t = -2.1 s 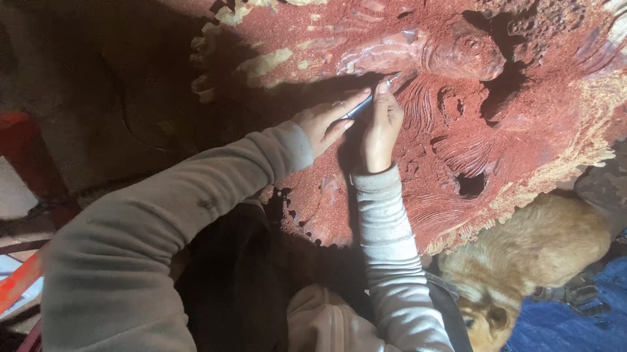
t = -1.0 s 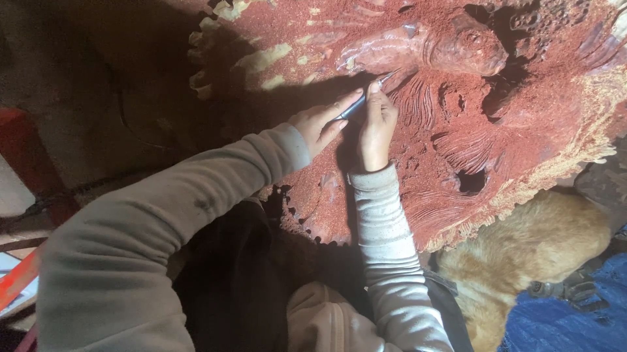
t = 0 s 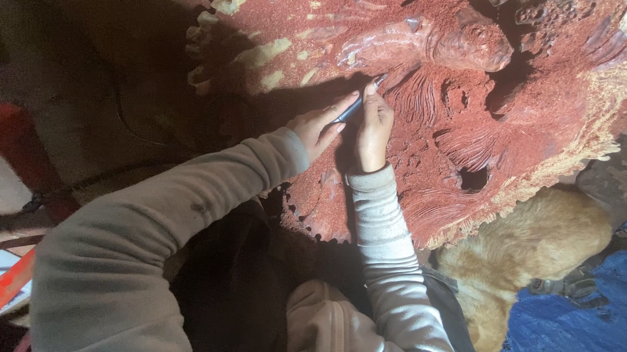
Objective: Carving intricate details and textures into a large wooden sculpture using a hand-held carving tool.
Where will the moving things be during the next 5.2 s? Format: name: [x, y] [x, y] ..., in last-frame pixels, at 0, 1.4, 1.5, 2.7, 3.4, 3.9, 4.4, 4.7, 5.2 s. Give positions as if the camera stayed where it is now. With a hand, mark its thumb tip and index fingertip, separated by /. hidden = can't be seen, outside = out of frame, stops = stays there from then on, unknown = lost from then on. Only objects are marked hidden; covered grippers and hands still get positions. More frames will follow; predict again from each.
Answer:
dark blue rotary carving tool: [354, 108] [350, 116] [349, 116] [346, 126] [341, 128] [335, 122] [346, 102] [345, 102] [345, 107]
left hand: [345, 122]/[357, 91] [343, 133]/[353, 101] [341, 134]/[351, 102] [345, 138]/[352, 108] [338, 145]/[345, 114] [325, 135]/[335, 107] [335, 116]/[349, 86] [335, 116]/[349, 88] [337, 123]/[348, 91]
right hand: [371, 86]/[353, 109] [363, 90]/[345, 113] [364, 92]/[346, 115] [359, 99]/[340, 121] [355, 103]/[339, 123] [350, 98]/[333, 120] [365, 82]/[349, 105] [365, 83]/[347, 105] [364, 88]/[345, 110]

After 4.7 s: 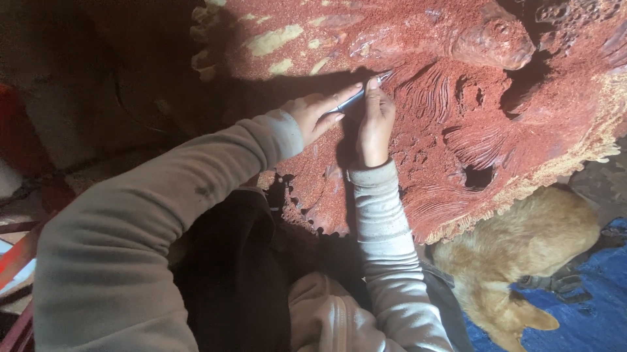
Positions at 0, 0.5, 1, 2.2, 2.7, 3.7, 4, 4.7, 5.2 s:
dark blue rotary carving tool: [353, 99] [353, 103] [352, 109] [351, 114] [343, 116] [343, 112] [331, 130] [338, 131] [343, 99]
left hand: [341, 112]/[357, 84] [344, 119]/[357, 88] [345, 125]/[356, 95] [341, 132]/[352, 101] [334, 132]/[347, 101] [335, 126]/[349, 95] [325, 153]/[326, 112] [334, 151]/[330, 120] [331, 113]/[344, 80]
right hand: [376, 80]/[355, 101] [374, 85]/[353, 107] [371, 88]/[350, 107] [368, 92]/[350, 110] [361, 93]/[343, 111] [360, 89]/[337, 107] [343, 105]/[341, 135] [354, 109]/[338, 132] [365, 78]/[341, 98]

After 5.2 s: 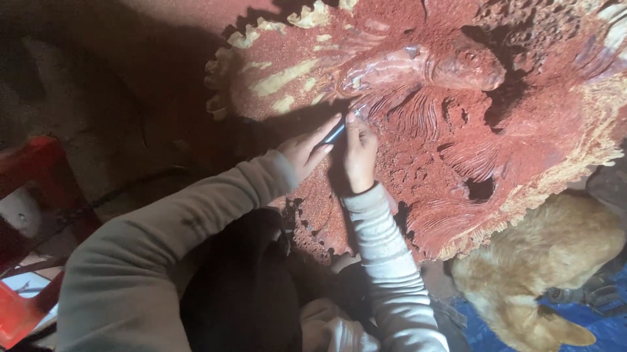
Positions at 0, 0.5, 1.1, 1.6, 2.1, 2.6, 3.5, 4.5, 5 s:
dark blue rotary carving tool: [336, 133] [356, 116] [359, 116] [355, 116] [345, 127] [354, 120] [343, 135] [362, 121] [359, 120]
left hand: [328, 145]/[336, 116] [350, 129]/[360, 98] [351, 130]/[364, 99] [348, 131]/[360, 100] [339, 141]/[349, 111] [351, 134]/[361, 103] [336, 148]/[342, 118] [360, 134]/[371, 101] [359, 133]/[369, 102]
right hand: [352, 114]/[334, 132] [372, 99]/[354, 119] [379, 99]/[361, 117] [374, 99]/[356, 119] [362, 109]/[348, 131] [372, 103]/[356, 121] [355, 115]/[342, 137] [382, 102]/[366, 120] [379, 104]/[364, 122]

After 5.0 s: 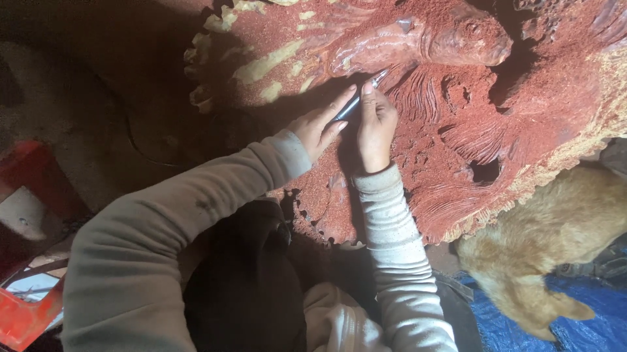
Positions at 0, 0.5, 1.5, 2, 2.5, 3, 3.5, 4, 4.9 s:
dark blue rotary carving tool: [350, 106] [346, 108] [341, 118] [339, 123] [340, 128] [340, 134] [339, 140] [331, 128] [340, 110]
left hand: [350, 120]/[358, 86] [344, 123]/[352, 88] [337, 135]/[341, 103] [336, 139]/[336, 109] [339, 144]/[337, 114] [340, 150]/[337, 120] [340, 154]/[336, 123] [328, 140]/[332, 109] [337, 127]/[343, 94]
right hand: [370, 87]/[355, 108] [365, 90]/[350, 110] [356, 99]/[342, 120] [351, 102]/[338, 126] [353, 107]/[340, 132] [350, 107]/[338, 135] [348, 117]/[339, 144] [344, 105]/[331, 129] [357, 88]/[336, 108]

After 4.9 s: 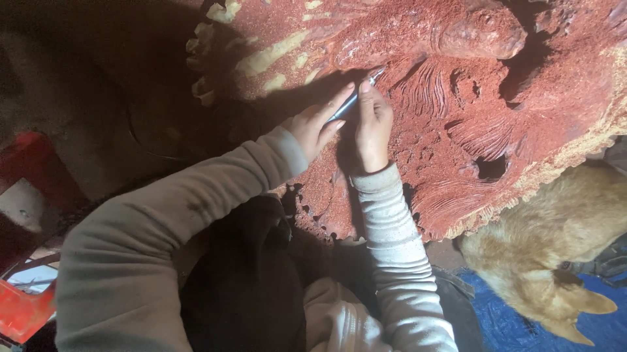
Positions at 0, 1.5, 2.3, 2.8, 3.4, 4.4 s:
dark blue rotary carving tool: [347, 105] [348, 103] [344, 110] [342, 115] [341, 122] [339, 132]
left hand: [343, 122]/[350, 87] [342, 121]/[350, 86] [340, 128]/[344, 94] [337, 132]/[341, 100] [337, 139]/[338, 107] [338, 150]/[337, 117]
right hand: [365, 82]/[343, 102] [365, 82]/[349, 106] [362, 89]/[343, 114] [357, 93]/[342, 118] [354, 98]/[341, 125] [348, 110]/[339, 137]

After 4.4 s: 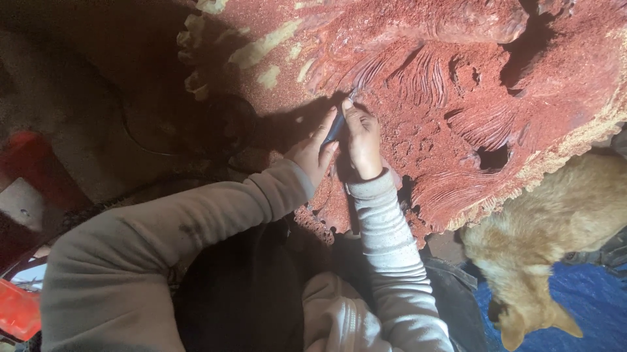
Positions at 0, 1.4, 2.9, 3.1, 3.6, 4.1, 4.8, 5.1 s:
dark blue rotary carving tool: [336, 125] [336, 93] [335, 107] [336, 109] [333, 115] [333, 121] [330, 127] [323, 129]
left hand: [336, 143]/[334, 109] [332, 110]/[341, 73] [331, 126]/[335, 91] [331, 127]/[335, 92] [334, 131]/[334, 96] [333, 139]/[333, 104] [327, 143]/[328, 109] [320, 145]/[322, 113]
right hand: [345, 102]/[336, 130] [353, 70]/[335, 96] [351, 82]/[335, 108] [349, 85]/[334, 110] [347, 89]/[334, 116] [345, 95]/[333, 122] [338, 101]/[329, 129] [331, 104]/[322, 130]

